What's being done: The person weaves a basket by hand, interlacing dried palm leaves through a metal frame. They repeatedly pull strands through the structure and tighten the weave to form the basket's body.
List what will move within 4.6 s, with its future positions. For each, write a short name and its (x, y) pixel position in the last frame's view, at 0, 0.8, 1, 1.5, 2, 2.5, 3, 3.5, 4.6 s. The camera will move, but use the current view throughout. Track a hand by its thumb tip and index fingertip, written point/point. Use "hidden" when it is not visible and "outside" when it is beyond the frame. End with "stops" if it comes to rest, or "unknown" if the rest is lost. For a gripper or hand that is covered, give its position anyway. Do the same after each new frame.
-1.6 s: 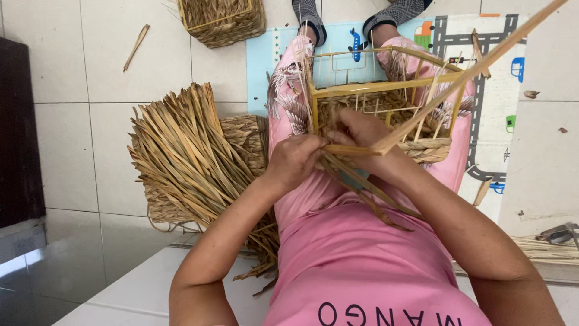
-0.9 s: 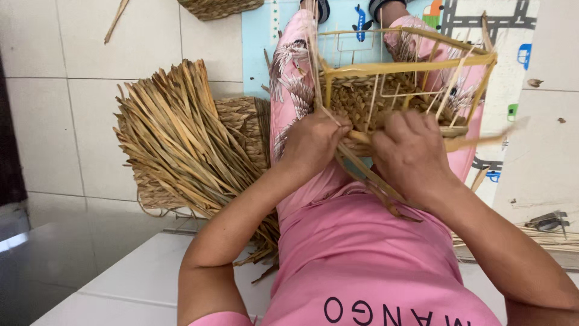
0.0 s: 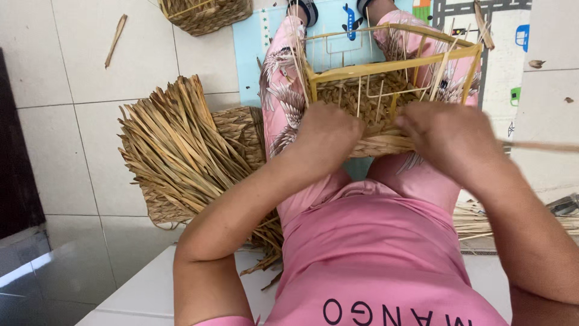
partly woven basket with yellow metal frame: (385, 95) (388, 89) (381, 88) (371, 87) (371, 89) (370, 89) (372, 87) (367, 88) (365, 89)
long dried palm leaf strand: (525, 147) (442, 144) (447, 160) (395, 185) (368, 167) (363, 144) (468, 97) (456, 100) (524, 107)
short brown palm leaf strand: hidden (395, 176) (357, 80) (474, 121) (465, 126) (458, 130) (426, 152) (398, 172) (443, 111)
left hand: (345, 137)/(345, 136) (349, 134)/(348, 126) (340, 129)/(342, 121) (340, 132)/(342, 127) (342, 121)/(335, 108) (354, 131)/(353, 131) (358, 133)/(350, 132) (353, 128)/(353, 122) (369, 130)/(361, 124)
right hand: (396, 121)/(411, 126) (357, 131)/(361, 118) (360, 142)/(358, 138) (367, 130)/(364, 112) (376, 141)/(378, 135) (382, 153)/(388, 148) (369, 125)/(368, 116) (386, 128)/(383, 113) (378, 136)/(388, 126)

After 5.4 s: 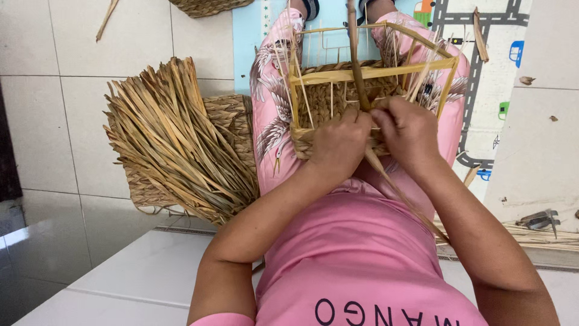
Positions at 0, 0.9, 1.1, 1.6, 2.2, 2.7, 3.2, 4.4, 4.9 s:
long dried palm leaf strand: (403, 195) (396, 194) (398, 197) (399, 197) (404, 202) (406, 205) (402, 143) (419, 124) (452, 120)
short brown palm leaf strand: (356, 68) (330, 94) (352, 107) (430, 104) (452, 78) (453, 115) hidden (405, 186) (378, 166)
left hand: (359, 130)/(360, 125) (361, 131)/(360, 133) (366, 133)/(362, 131) (368, 131)/(365, 128) (364, 132)/(368, 127) (391, 141)/(396, 136) (385, 145)/(388, 134) (380, 130)/(377, 130) (390, 129)/(391, 126)
right hand: (376, 111)/(377, 108) (385, 122)/(386, 113) (402, 125)/(398, 119) (423, 114)/(435, 131) (384, 132)/(387, 119) (394, 157)/(400, 146) (413, 157)/(418, 155) (406, 137)/(411, 132) (385, 168)/(401, 139)

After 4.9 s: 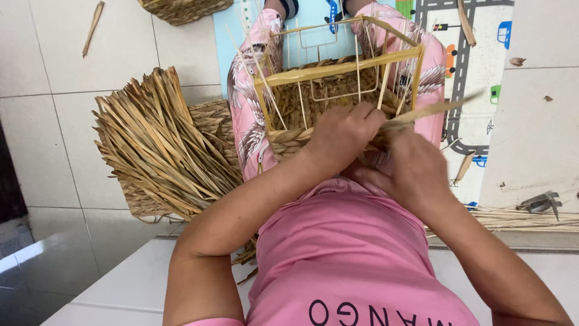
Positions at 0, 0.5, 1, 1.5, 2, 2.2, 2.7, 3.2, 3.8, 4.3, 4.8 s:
long dried palm leaf strand: (432, 110) (422, 132) (412, 153) (404, 170) (516, 155) (507, 128) (486, 69) (503, 160) (420, 123) (490, 118) (469, 131)
short brown palm leaf strand: (364, 161) (505, 75) (401, 110) (403, 104) (454, 88) (482, 80) (412, 189) (426, 184) (430, 179) hidden hidden
left hand: (372, 122)/(372, 119) (378, 121)/(376, 118) (371, 126)/(370, 120) (375, 125)/(376, 127) (386, 126)/(385, 118) (393, 121)/(390, 113) (397, 120)/(393, 113) (405, 124)/(396, 118) (406, 113)/(404, 106) (399, 114)/(396, 103) (418, 124)/(413, 120)
right hand: (371, 163)/(384, 133) (398, 123)/(404, 116) (385, 138)/(382, 137) (399, 126)/(404, 118) (411, 133)/(416, 127) (420, 119)/(422, 110) (415, 128)/(403, 131) (413, 121)/(416, 113) (414, 130)/(415, 109) (411, 97)/(424, 97) (431, 106)/(430, 104)

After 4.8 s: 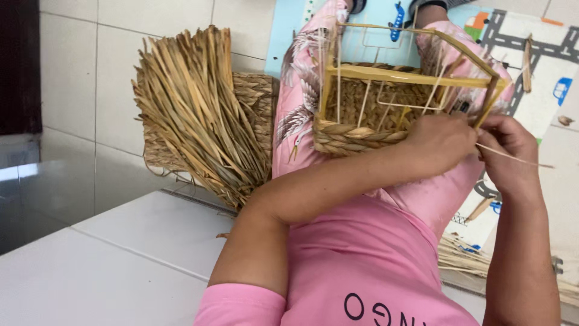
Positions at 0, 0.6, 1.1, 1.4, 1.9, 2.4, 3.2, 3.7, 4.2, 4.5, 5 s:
long dried palm leaf strand: (525, 162) (496, 170) (496, 170) (496, 170) (496, 170) (496, 170) (496, 170) hidden hidden hidden hidden
short brown palm leaf strand: hidden (510, 132) (510, 132) (510, 132) (510, 132) (510, 132) (510, 132) (510, 132) (473, 120) (471, 129) (466, 143)
long golden palm leaf strand: hidden hidden hidden hidden (189, 126) (37, 202) (395, 129) (503, 165) (509, 170) (503, 169) (497, 175)
left hand: (466, 145)/(460, 141) (214, 96)/(212, 89) (216, 128)/(216, 118) (199, 134)/(191, 136) (194, 129)/(191, 136) (88, 118)/(82, 109) (285, 117)/(289, 107) (467, 144)/(461, 143) (458, 128)/(457, 120) (449, 128)/(452, 121) (459, 148)/(469, 141)
right hand: (481, 131)/(481, 129) (528, 167)/(528, 168) (519, 167)/(512, 164) (517, 165)/(509, 158) (487, 165)/(483, 163) (404, 162)/(406, 161) (512, 155)/(518, 147) (507, 171)/(524, 153) (489, 128)/(489, 121) (468, 135)/(466, 128) (471, 150)/(475, 145)

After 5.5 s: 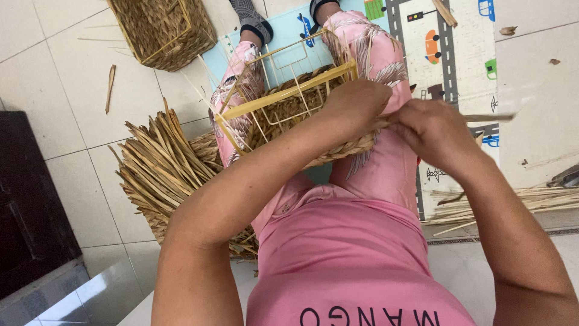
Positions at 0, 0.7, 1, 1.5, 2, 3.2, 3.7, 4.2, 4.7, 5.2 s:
partly woven basket with yellow metal frame: (294, 109) (300, 123) (312, 123) (333, 101) (330, 99) (329, 102) (329, 104) (333, 100) (328, 99) (327, 98)
short brown palm leaf strand: (484, 118) (386, 154) (338, 163) (286, 175) (298, 170) hidden hidden (324, 177) (324, 174) (326, 183)
long golden palm leaf strand: (385, 122) (373, 233) (320, 260) (329, 239) (324, 228) (268, 176) (333, 118) (344, 128) (382, 127) (381, 140)
left hand: (386, 123)/(378, 107) (306, 189)/(305, 179) (260, 200)/(258, 189) (250, 150)/(251, 147) (263, 150)/(261, 145) (274, 149)/(276, 145) (277, 150)/(276, 146) (278, 152)/(274, 145) (282, 151)/(277, 148) (290, 146)/(285, 136)
right hand: (393, 130)/(391, 122) (410, 70)/(412, 59) (424, 77)/(416, 73) (414, 101)/(426, 80) (306, 149)/(300, 144) (303, 189)/(296, 175) (295, 156)/(291, 147) (296, 140)/(290, 133) (312, 142)/(309, 128) (306, 173)/(299, 156)

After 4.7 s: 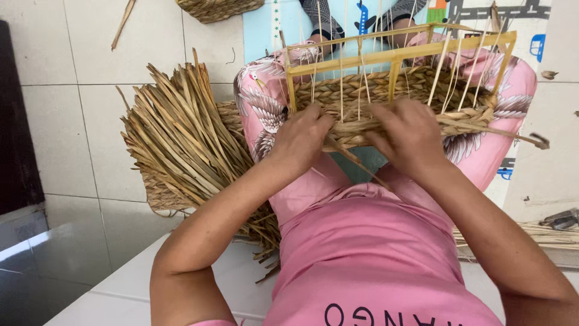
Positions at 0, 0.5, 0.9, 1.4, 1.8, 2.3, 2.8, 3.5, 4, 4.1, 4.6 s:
partly woven basket with yellow metal frame: (395, 89) (396, 88) (398, 91) (389, 90) (389, 98) (381, 99) (377, 94) (372, 95) (359, 101) stops
short brown palm leaf strand: (362, 166) (364, 176) (379, 111) hidden hidden hidden hidden hidden hidden hidden hidden
long golden palm leaf strand: (470, 127) (468, 139) (484, 141) (465, 152) (465, 160) (458, 164) stops
pale dried palm leaf strand: hidden hidden hidden hidden hidden hidden (174, 153) (115, 136) (205, 177) (211, 153) (380, 127)
left hand: (328, 133)/(325, 128) (340, 129)/(338, 117) (346, 126)/(341, 123) (340, 124)/(342, 117) (338, 121)/(341, 119) (196, 118)/(194, 113) (193, 162)/(188, 167) (149, 152)/(152, 155) (276, 183)/(283, 178) (285, 171)/(287, 170) (279, 136)/(279, 126)
right hand: (367, 130)/(369, 114) (350, 161)/(351, 141) (361, 124)/(359, 112) (366, 139)/(364, 122) (365, 132)/(364, 124) (372, 122)/(386, 118) (380, 126)/(392, 126) (382, 128)/(391, 122) (324, 163)/(332, 141) (339, 166)/(351, 141) (377, 127)/(387, 104)

